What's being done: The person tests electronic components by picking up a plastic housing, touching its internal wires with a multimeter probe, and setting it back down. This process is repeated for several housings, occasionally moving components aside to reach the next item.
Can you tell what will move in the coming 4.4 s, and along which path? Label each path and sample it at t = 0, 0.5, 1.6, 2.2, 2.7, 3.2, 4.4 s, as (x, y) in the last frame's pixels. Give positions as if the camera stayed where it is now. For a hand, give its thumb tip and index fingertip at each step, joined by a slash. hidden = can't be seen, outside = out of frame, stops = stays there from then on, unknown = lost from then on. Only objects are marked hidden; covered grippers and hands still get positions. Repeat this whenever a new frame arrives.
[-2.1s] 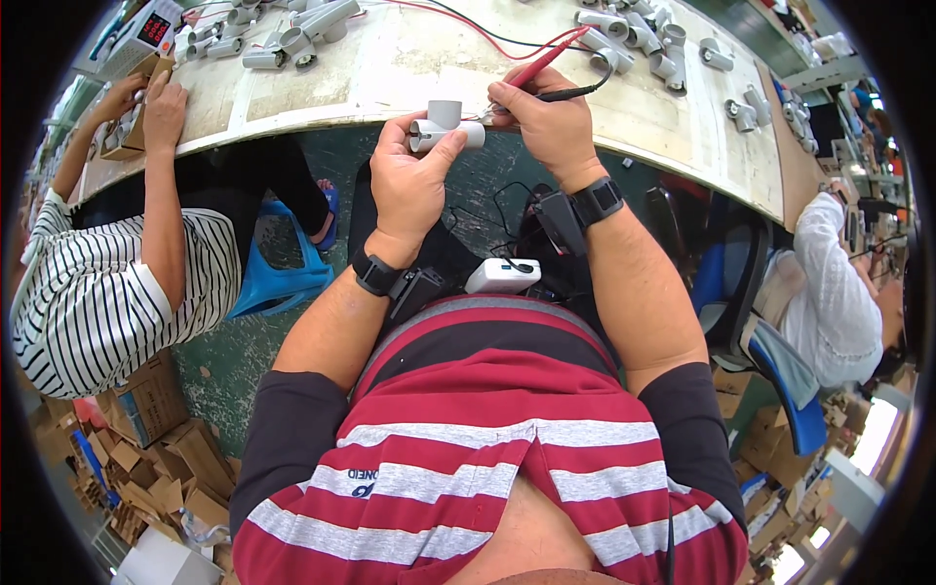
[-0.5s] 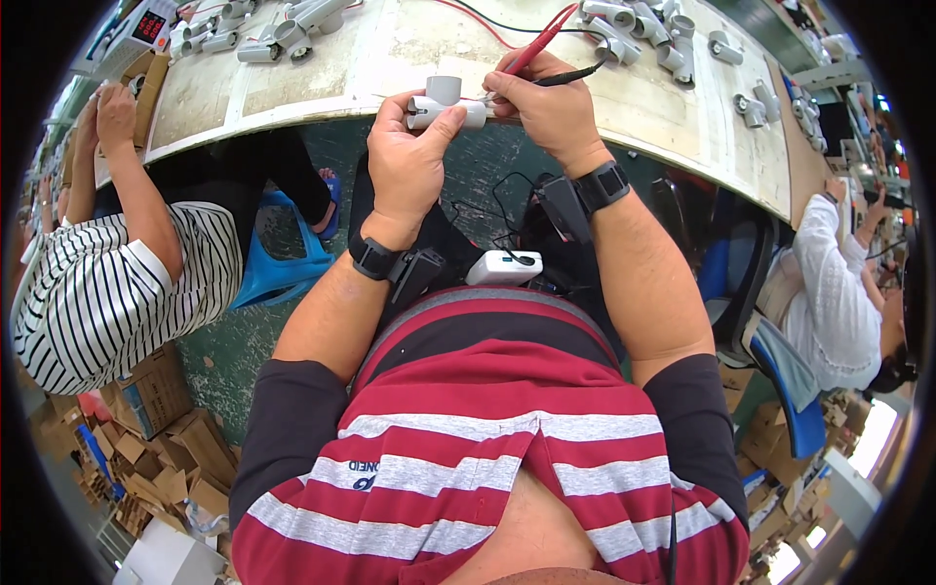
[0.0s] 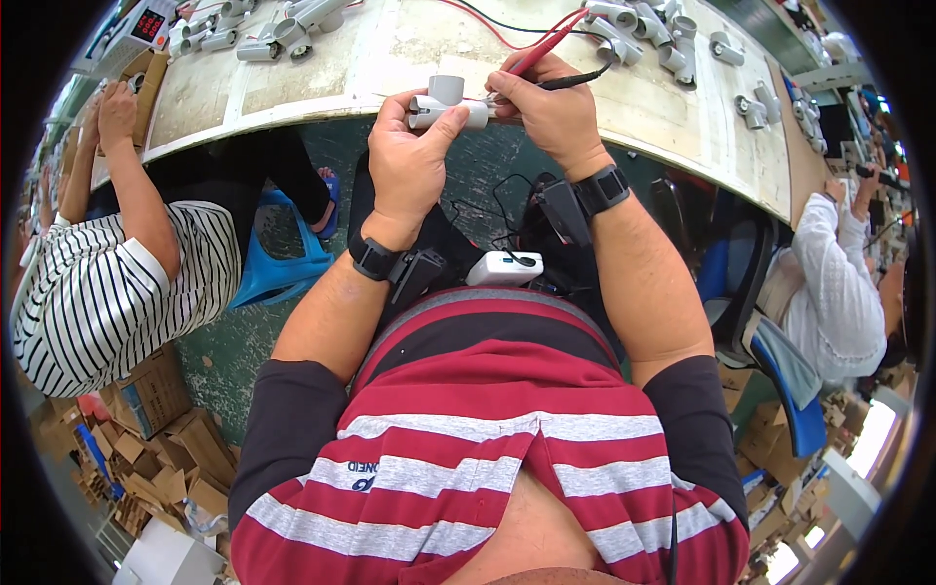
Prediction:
red and black test probes: (532, 72) (533, 72) hidden (524, 63) (522, 63) hidden (595, 55)
gray T-shaped plastic housing: (448, 107) hidden (447, 105) (447, 105) (446, 104) (447, 104) (220, 73)

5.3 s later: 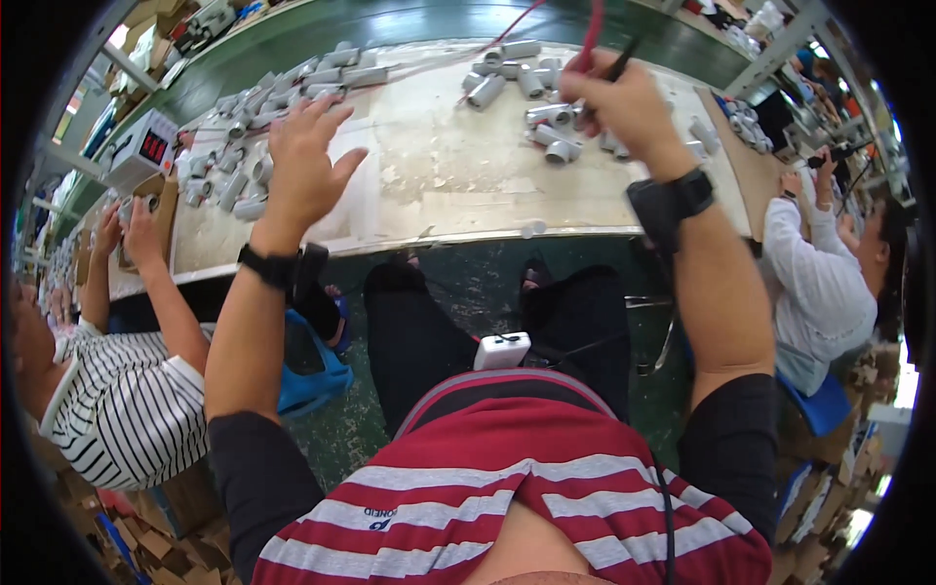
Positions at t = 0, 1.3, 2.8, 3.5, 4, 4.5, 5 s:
red and black test probes: (597, 69) (559, 170) (569, 186) (532, 192) (538, 188) (542, 182) (518, 198)
gray T-shaped plastic housing: hidden hidden (489, 167) (484, 186) (490, 190) (446, 220) (447, 220)
right hand: (562, 77)/(563, 79) (528, 188)/(529, 189) (536, 190)/(536, 186) (512, 197)/(526, 197) (514, 196)/(526, 198) (509, 181)/(511, 191) (487, 203)/(493, 201)

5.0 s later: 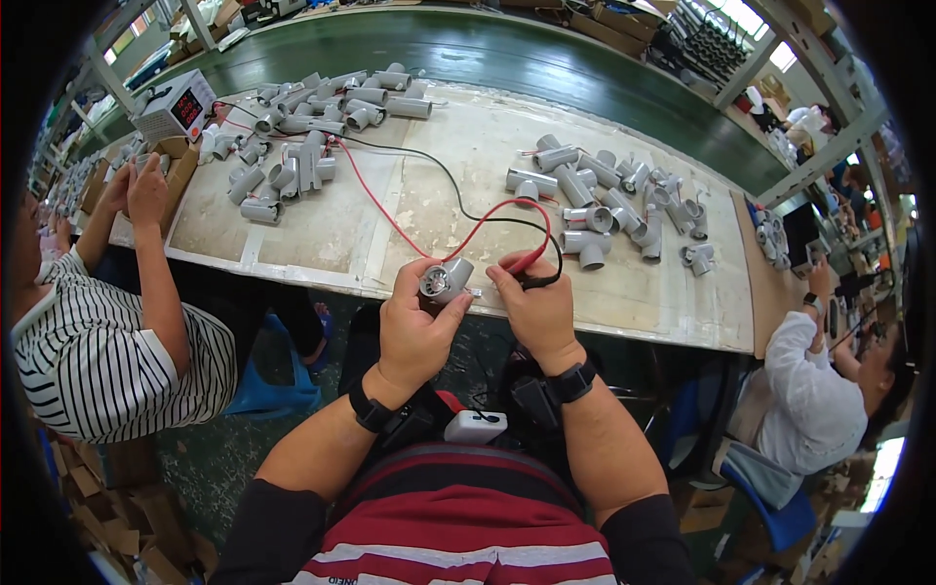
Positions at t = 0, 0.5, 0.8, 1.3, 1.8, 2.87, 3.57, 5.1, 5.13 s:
red and black test probes: (526, 271) (516, 262) (521, 264) (517, 270) (517, 271) hidden (601, 186) (519, 265) (517, 265)
gray T-shaped plastic housing: (445, 281) (444, 278) (444, 277) (443, 277) (440, 280) (440, 282) (323, 213) hidden hidden
gray T-shaped plastic housing: (531, 184) (531, 184) (531, 184) (531, 184) (531, 184) (531, 184) (531, 184) (444, 310) (443, 309)
left hand: (467, 296)/(442, 266) (465, 299)/(442, 262) (469, 295)/(441, 260) (464, 296)/(441, 260) (465, 300)/(435, 264) (465, 299)/(436, 265) (329, 216)/(313, 197) (426, 286)/(456, 294) (427, 287)/(455, 295)

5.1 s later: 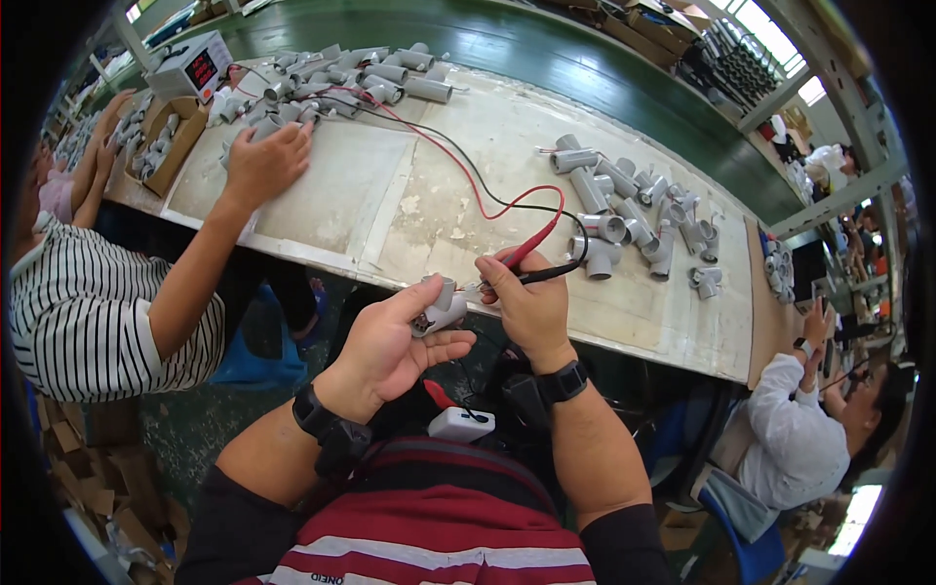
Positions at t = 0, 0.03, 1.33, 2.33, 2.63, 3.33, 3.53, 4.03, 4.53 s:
red and black test probes: (524, 266) (521, 266) (505, 269) (506, 271) (507, 271) (540, 257) (610, 208) (634, 189) (623, 184)
gray T-shaped plastic housing: (440, 306) (440, 304) (438, 301) (427, 288) (425, 274) (395, 228) (321, 157) (309, 140) (309, 140)
gray T-shaped plastic housing: (573, 156) (573, 156) (573, 156) (573, 156) (573, 156) (573, 156) (573, 156) (529, 187) (479, 224)
left hand: (425, 278)/(455, 289) (425, 278)/(454, 289) (426, 289)/(445, 291) (450, 308)/(436, 292) (446, 294)/(431, 276) (402, 230)/(384, 210) (333, 158)/(316, 148) (582, 171)/(580, 161) (478, 245)/(489, 210)
right hand: (483, 259)/(488, 263) (481, 261)/(486, 264) (461, 265)/(471, 271) (465, 268)/(473, 269) (467, 267)/(475, 269) (494, 247)/(500, 251) (562, 193)/(567, 199) (585, 170)/(594, 172) (574, 168)/(574, 181)

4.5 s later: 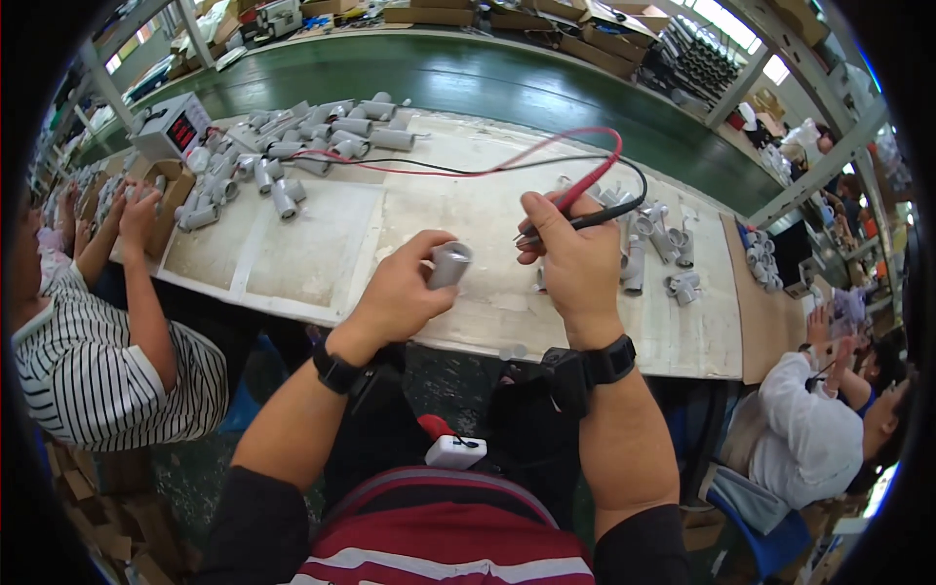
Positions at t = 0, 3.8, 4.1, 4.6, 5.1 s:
red and black test probes: (576, 211) (477, 274) (485, 277) (590, 220) (590, 222)
gray T-shaped plastic housing: (448, 265) (402, 302) (397, 299) (275, 214) (264, 243)
left hand: (450, 284)/(457, 249) (428, 329)/(432, 275) (419, 319)/(420, 264) (288, 218)/(273, 187) (545, 301)/(544, 277)
right hand: (525, 203)/(529, 214) (443, 271)/(449, 279) (451, 270)/(454, 279) (551, 211)/(556, 223) (556, 219)/(571, 225)

